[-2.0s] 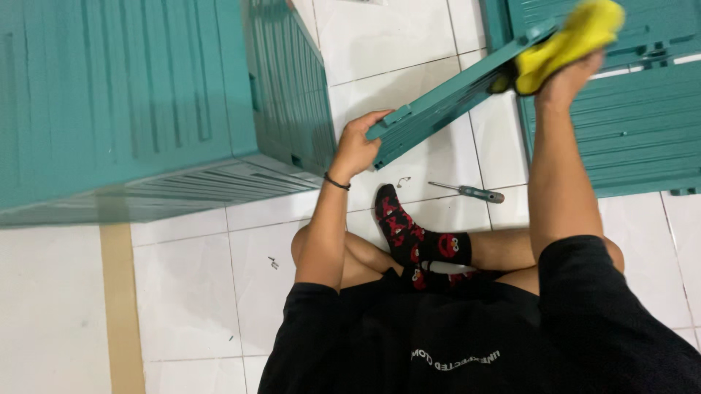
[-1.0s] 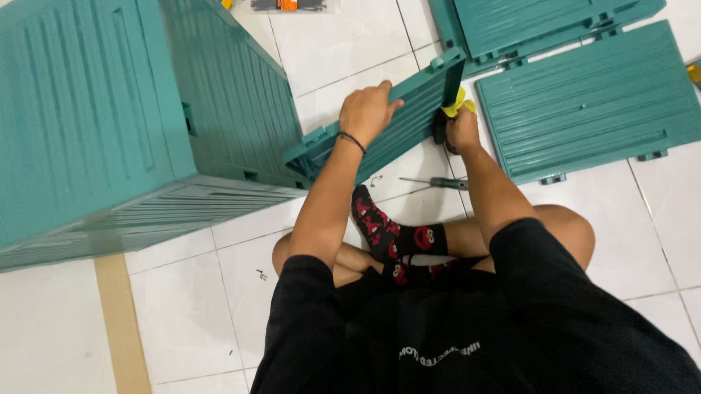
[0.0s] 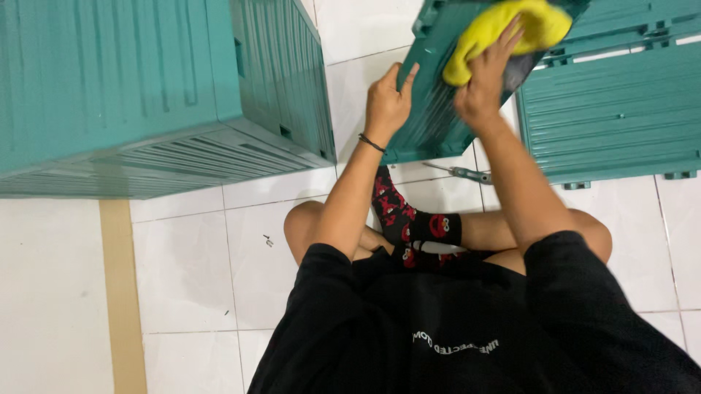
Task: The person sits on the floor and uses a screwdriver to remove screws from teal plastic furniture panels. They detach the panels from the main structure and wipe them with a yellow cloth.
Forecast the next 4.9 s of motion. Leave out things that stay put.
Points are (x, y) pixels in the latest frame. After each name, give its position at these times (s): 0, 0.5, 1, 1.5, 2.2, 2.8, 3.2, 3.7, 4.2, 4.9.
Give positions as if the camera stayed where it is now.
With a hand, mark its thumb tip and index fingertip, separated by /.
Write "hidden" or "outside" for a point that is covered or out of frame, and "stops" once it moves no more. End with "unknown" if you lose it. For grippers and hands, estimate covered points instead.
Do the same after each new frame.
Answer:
teal ribbed plastic panel: (449, 77) (457, 47) (431, 67) (432, 88) (421, 64) (422, 70) (429, 62) (449, 55) (482, 80) (405, 92)
yellow and grey cloth: (506, 39) (457, 77) (423, 126) (415, 76) (436, 128) (457, 93) (459, 113) (463, 110) (597, 84) (414, 135)
left hand: (416, 68)/(407, 75) (407, 64)/(403, 71) (376, 66)/(385, 85) (395, 65)/(392, 51) (373, 79)/(372, 71) (380, 81)/(379, 72) (381, 80)/(379, 72) (401, 81)/(400, 70) (405, 72)/(406, 52) (376, 103)/(374, 98)
right hand: (469, 78)/(470, 46) (430, 101)/(434, 69) (409, 155)/(400, 133) (409, 105)/(401, 70) (452, 125)/(454, 106) (465, 91)/(477, 67) (474, 103)/(480, 88) (474, 104)/(481, 87) (597, 58)/(585, 54) (405, 161)/(389, 131)

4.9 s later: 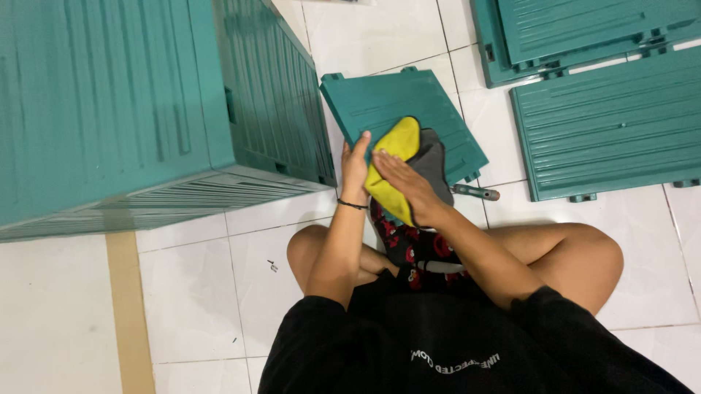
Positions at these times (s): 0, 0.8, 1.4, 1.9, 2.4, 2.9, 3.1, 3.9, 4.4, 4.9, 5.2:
teal ribbed plastic panel: (396, 120) (393, 142) (386, 144) (385, 141) (385, 143) (385, 142) (386, 142) (380, 146) (382, 134) (387, 142) (388, 140)
yellow and grey cloth: (407, 166) (389, 140) (414, 142) (384, 148) (475, 142) (410, 151) (461, 131) (467, 154) (390, 178) (471, 162) (432, 161)
left hand: (367, 133)/(366, 126) (345, 145)/(346, 136) (351, 138)/(351, 129) (337, 134)/(341, 126) (334, 132)/(341, 124) (335, 136)/(339, 129) (334, 138)/(339, 131) (329, 133)/(336, 127) (333, 130)/(338, 126) stops
right hand: (400, 192)/(382, 163) (377, 166)/(362, 143) (413, 148)/(399, 140) (380, 161)/(368, 148) (446, 148)/(436, 130) (399, 172)/(389, 154) (446, 137)/(438, 129) (444, 171)/(440, 147) (377, 210)/(370, 175) (454, 182)/(457, 149) (406, 193)/(407, 151)

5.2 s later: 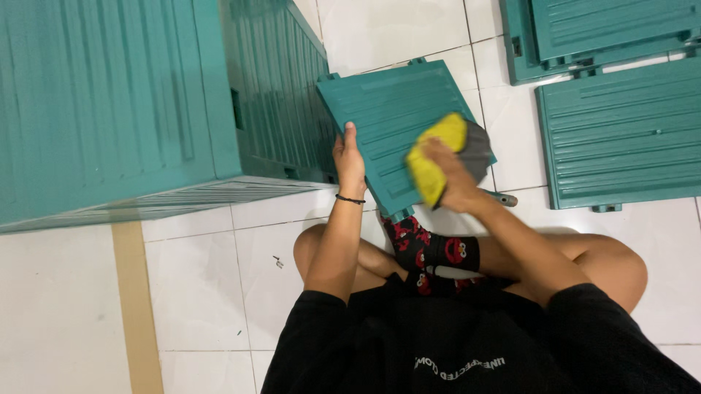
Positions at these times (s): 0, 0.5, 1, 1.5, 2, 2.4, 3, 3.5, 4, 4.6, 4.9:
teal ribbed plastic panel: (403, 134) (405, 139) (407, 133) (411, 140) (418, 139) (414, 141) (412, 139) (420, 138) stops
yellow and grey cloth: (449, 156) (472, 138) (393, 135) (450, 112) (423, 114) (444, 118) (452, 121) (401, 135) (490, 103) (491, 109) (404, 105)
left hand: (348, 126)/(355, 121) (355, 133)/(350, 119) (353, 131)/(349, 121) (373, 136)/(356, 113) (380, 140)/(361, 113) (379, 146)/(359, 118) (375, 150)/(356, 126) (378, 151)/(358, 128) (377, 153)/(360, 131) (377, 153)/(347, 126) (380, 155)/(335, 121)
right hand: (421, 189)/(424, 146) (443, 139)/(445, 108) (380, 165)/(366, 128) (436, 109)/(430, 92) (405, 125)/(409, 90) (428, 120)/(423, 98) (429, 130)/(432, 110) (388, 146)/(385, 116) (471, 105)/(476, 90) (471, 112)/(468, 91) (390, 120)/(380, 96)

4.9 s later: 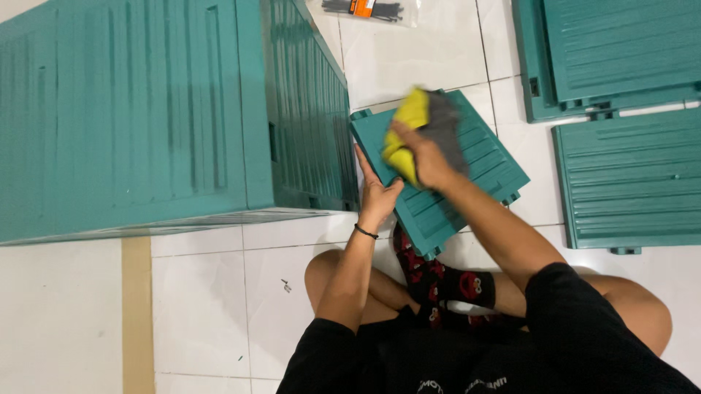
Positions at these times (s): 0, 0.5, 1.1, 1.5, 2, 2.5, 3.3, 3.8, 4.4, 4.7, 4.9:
teal ribbed plastic panel: (438, 173) (436, 179) (435, 175) (432, 179) (436, 179) (443, 183) (420, 190) (411, 195) (419, 193) (413, 184) (416, 184)
yellow and grey cloth: (424, 136) (477, 127) (432, 135) (474, 119) (400, 141) (402, 146) (438, 161) (463, 168) (409, 193) (413, 166) (409, 170)
left hand: (398, 183)/(356, 147) (397, 186)/(360, 147) (396, 178)/(356, 140) (395, 182)/(359, 140) (392, 187)/(364, 155) (398, 190)/(363, 153) (355, 174)/(350, 164) (366, 184)/(361, 169) (369, 181)/(366, 169) (347, 177)/(358, 166) (350, 178)/(356, 165)
right hand: (410, 148)/(401, 125) (467, 128)/(461, 114) (433, 140)/(428, 113) (455, 119)/(455, 93) (381, 134)/(373, 108) (393, 144)/(390, 124) (413, 184)/(414, 151) (440, 181)/(442, 155) (383, 231)/(381, 194) (386, 193)/(384, 157) (380, 194)/(374, 158)

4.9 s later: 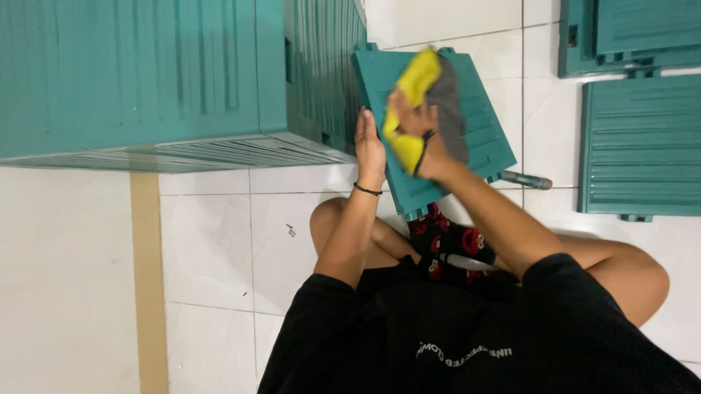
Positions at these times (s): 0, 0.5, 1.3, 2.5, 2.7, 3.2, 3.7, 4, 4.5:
teal ribbed plastic panel: (433, 126) (432, 126) (440, 119) (507, 91) (504, 83) (484, 105) (492, 102) (466, 109) (524, 115)
yellow and grey cloth: (427, 109) (433, 75) (520, 131) (645, 104) outside (555, 85) (650, 97) (553, 68) (497, 111)
left hand: (364, 114)/(371, 103) (392, 124)/(376, 97) (399, 112)/(391, 87) (503, 91)/(487, 66) (491, 84)/(471, 63) (489, 99)/(478, 82) (487, 100)/(479, 78) (459, 100)/(469, 68) (421, 124)/(400, 103)
right hand: (394, 134)/(391, 94) (411, 78)/(406, 51) (509, 137)/(519, 114) (697, 100)/(680, 76) outside (581, 54)/(572, 68) (675, 103)/(674, 85) (504, 91)/(506, 68) (458, 108)/(453, 86)

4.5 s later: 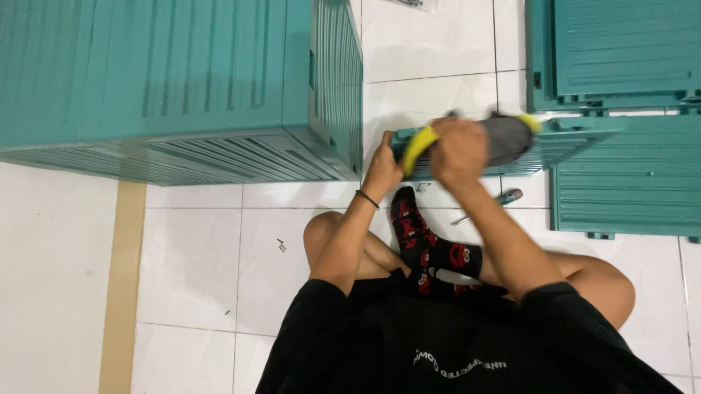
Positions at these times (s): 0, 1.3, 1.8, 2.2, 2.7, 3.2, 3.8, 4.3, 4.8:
teal ribbed plastic panel: (504, 151) (469, 83) (545, 131) outside (680, 338) outside stops
yellow and grey cloth: (482, 140) (528, 206) stops
teal ribbed plastic panel: (630, 44) (630, 44) (630, 44) (630, 44) (630, 44) (630, 44) (630, 44) (699, 23) (674, 32)
left hand: (412, 151)/(394, 132) (400, 120)/(393, 106) (442, 159)/(441, 146) (478, 193)/(479, 175) (490, 197)/(489, 180) (474, 194)/(472, 177) (469, 176)/(463, 162) (468, 170)/(463, 157) (475, 172)/(469, 160)
right hand: (447, 137)/(443, 118) (492, 174)/(497, 160) (557, 208)/(565, 198) (697, 355)/(700, 353) (656, 390)/(659, 390) (688, 369)/outside (610, 91)/(650, 125) (622, 106)/(645, 127) (608, 114)/(637, 128)

